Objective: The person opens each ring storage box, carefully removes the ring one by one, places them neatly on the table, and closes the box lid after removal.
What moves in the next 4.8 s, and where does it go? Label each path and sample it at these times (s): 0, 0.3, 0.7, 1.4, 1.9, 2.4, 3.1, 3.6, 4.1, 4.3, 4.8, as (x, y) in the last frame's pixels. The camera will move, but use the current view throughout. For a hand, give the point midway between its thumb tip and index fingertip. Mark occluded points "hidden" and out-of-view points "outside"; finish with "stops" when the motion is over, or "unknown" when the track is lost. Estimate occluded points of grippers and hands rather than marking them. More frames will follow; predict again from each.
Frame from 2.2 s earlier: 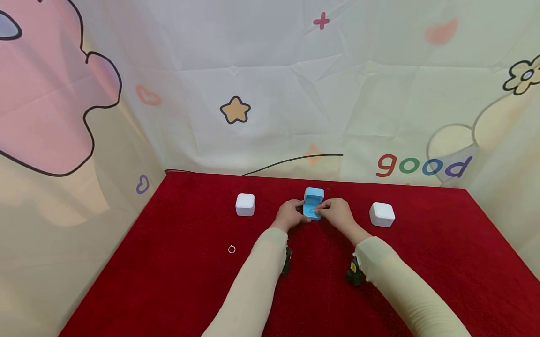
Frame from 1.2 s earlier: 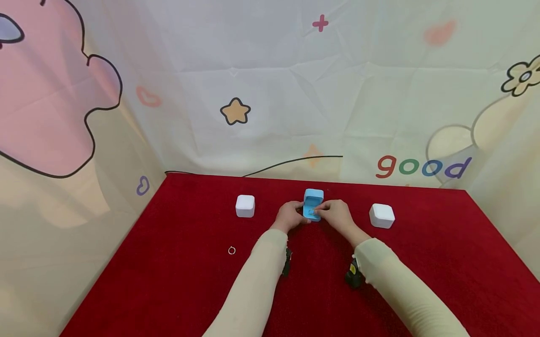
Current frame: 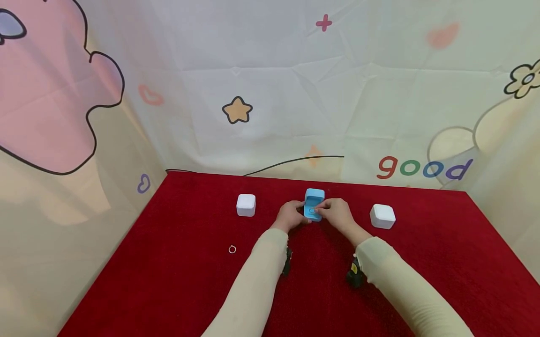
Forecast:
thin metal ring: (313, 211) (314, 209) (315, 207) (317, 206) (318, 209) (319, 215) (319, 226) (317, 233) (316, 239) (316, 242) (314, 248)
right hand: (316, 207) (316, 206) (317, 206) (318, 204) (320, 207) (320, 212) (320, 221) (319, 227) (317, 234) (318, 237) (316, 242)

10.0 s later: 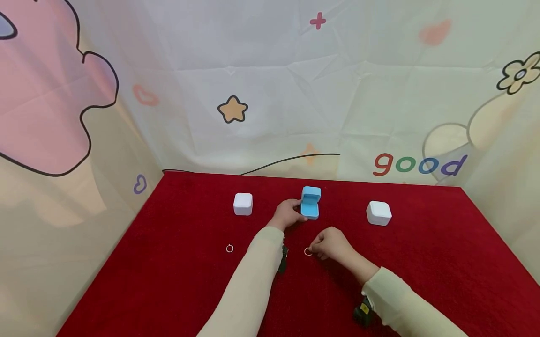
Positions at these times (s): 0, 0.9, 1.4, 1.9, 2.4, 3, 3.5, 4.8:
right hand: (311, 245) (309, 238) (315, 220) (321, 201) (324, 187) (323, 184) (319, 187) (316, 191)

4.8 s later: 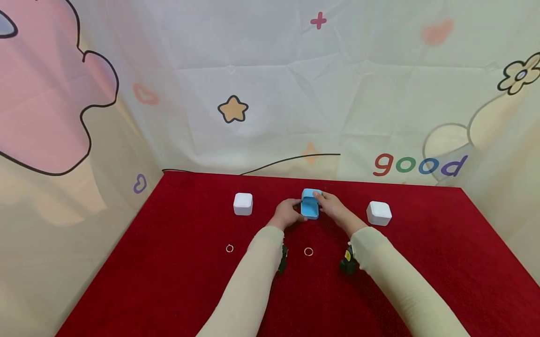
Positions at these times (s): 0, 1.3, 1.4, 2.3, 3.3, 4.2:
right hand: (316, 191) (315, 196) (315, 197) (314, 200) stops

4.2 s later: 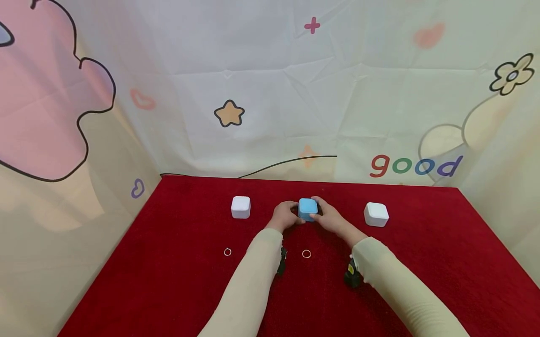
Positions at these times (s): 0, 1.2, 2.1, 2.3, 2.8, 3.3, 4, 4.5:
left hand: (302, 209) (303, 209) (300, 207) (298, 207) (297, 205) (305, 206) (331, 206) (347, 204)
right hand: (311, 204) (311, 204) (317, 206) (320, 206) (327, 202) (339, 197) (364, 195) (380, 195)

